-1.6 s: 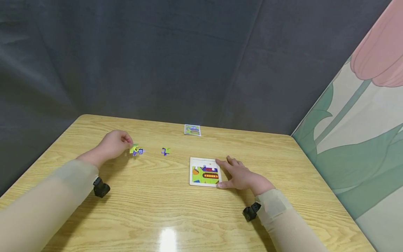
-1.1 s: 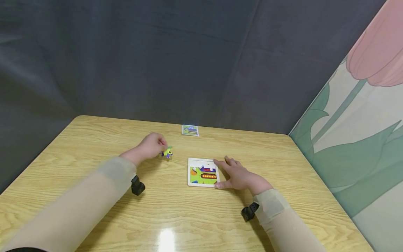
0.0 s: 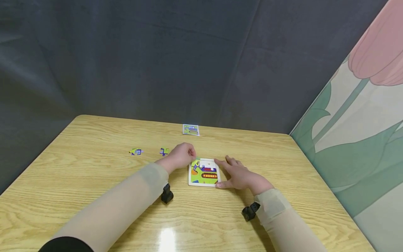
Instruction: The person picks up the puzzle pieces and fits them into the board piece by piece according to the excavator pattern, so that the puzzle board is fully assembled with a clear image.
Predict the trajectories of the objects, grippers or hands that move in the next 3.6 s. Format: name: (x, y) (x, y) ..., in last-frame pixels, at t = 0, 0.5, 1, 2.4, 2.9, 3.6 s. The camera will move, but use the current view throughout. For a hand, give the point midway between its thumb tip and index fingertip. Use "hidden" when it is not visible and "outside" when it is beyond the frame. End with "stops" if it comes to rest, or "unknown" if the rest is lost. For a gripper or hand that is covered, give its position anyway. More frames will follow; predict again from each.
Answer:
left hand: (199, 158) (199, 161) (198, 162) (137, 150) (138, 151) unknown

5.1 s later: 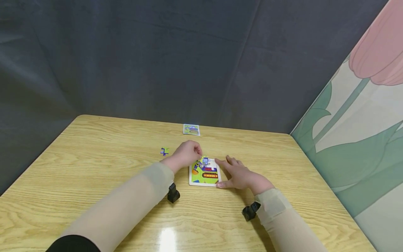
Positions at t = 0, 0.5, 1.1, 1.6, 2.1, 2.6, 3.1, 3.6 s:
left hand: (205, 157) (206, 158) (206, 160) (206, 162) (207, 163) (187, 149) (170, 150) unknown

